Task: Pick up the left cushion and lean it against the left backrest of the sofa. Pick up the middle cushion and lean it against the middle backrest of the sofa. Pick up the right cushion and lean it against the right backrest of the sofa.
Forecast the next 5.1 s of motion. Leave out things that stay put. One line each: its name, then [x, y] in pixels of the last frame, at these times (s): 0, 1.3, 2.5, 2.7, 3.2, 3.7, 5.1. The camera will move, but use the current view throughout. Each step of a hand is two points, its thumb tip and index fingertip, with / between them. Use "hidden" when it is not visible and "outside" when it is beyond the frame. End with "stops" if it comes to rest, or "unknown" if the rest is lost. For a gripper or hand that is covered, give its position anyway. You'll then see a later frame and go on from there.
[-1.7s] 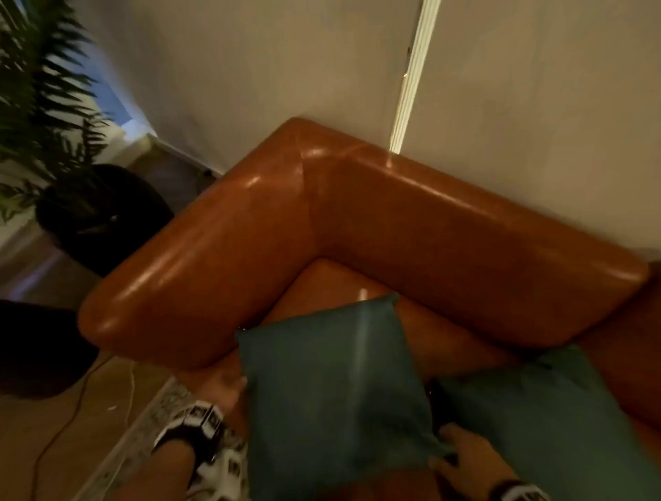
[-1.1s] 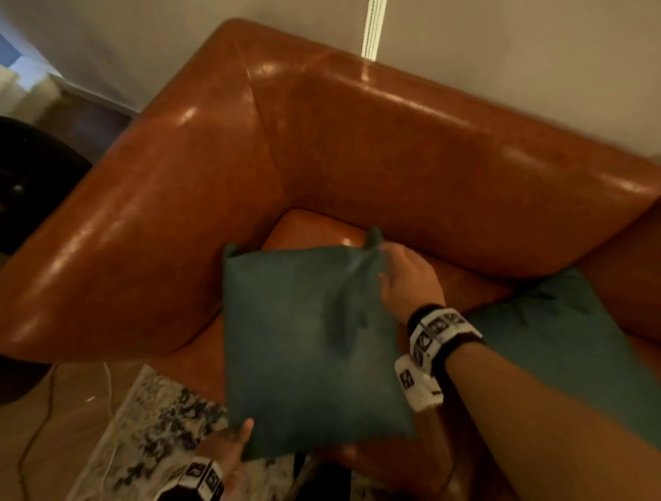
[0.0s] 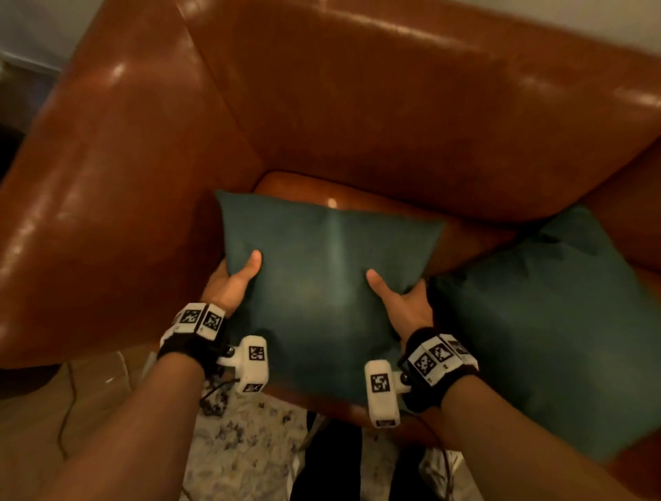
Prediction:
teal square cushion: [322, 291] [439, 195] stops
teal square cushion: [556, 331] [623, 347] [645, 287] [639, 227] [588, 231] stops
left hand: [262, 248]/[251, 251] [515, 291]/[499, 272] [579, 271]/[534, 254] [587, 229]/[514, 209] [561, 225]/[500, 209] [570, 337]/[576, 349] [660, 353]/[599, 342]
right hand: [367, 272]/[400, 273] outside outside outside outside outside outside

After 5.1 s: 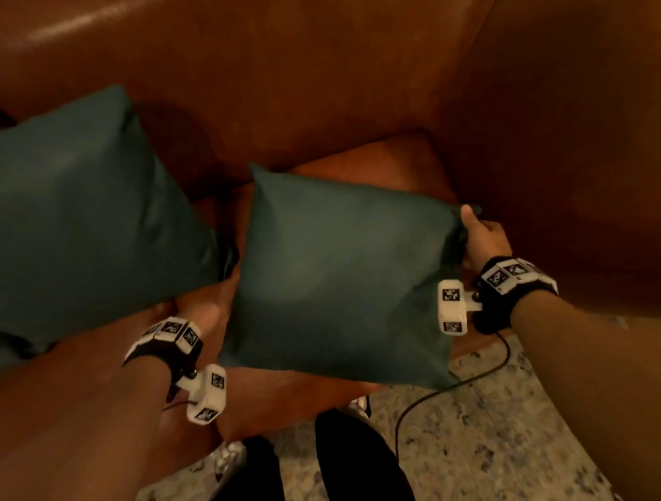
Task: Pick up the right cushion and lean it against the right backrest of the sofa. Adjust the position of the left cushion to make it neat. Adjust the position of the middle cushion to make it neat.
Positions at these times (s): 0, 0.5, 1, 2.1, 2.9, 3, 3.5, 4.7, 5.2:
teal square cushion: [83, 222] [83, 222] [83, 222] [83, 222] [83, 222] [83, 222] [83, 222] [83, 222] [57, 222]
teal square cushion: [346, 277] [349, 277] [352, 271] [308, 138] [369, 129] stops
left hand: [228, 275]/[217, 288] [229, 307]/[218, 328] [252, 261]/[249, 280] [228, 219]/[189, 205] outside outside outside outside outside
right hand: [462, 205]/[465, 227] [443, 381]/[439, 384] [444, 282]/[455, 299] [372, 133]/[398, 146] outside/[16, 365] outside outside [78, 310]/[118, 310] [62, 230]/[146, 195]

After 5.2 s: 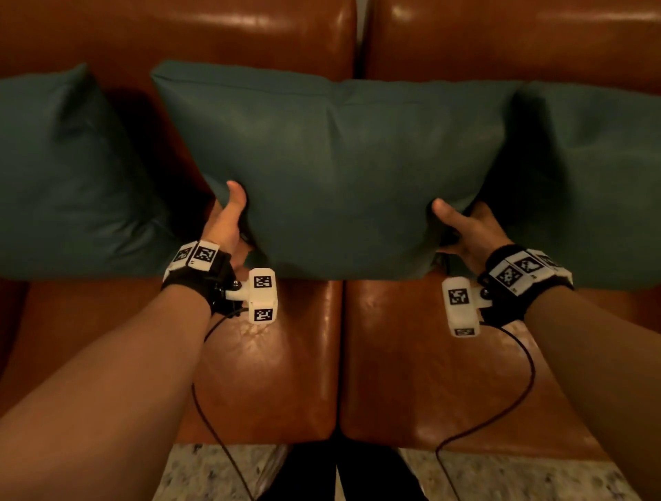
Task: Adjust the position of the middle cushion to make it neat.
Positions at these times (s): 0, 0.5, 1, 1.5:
teal square cushion: [594, 186] [594, 186] [594, 186] [519, 179]
left hand: [243, 173]/[245, 187] [260, 172]/[258, 181] [351, 283]/[358, 286] [551, 219]/[512, 196]
right hand: [433, 200]/[443, 186] [440, 198]/[464, 190] [516, 287]/[524, 286] outside

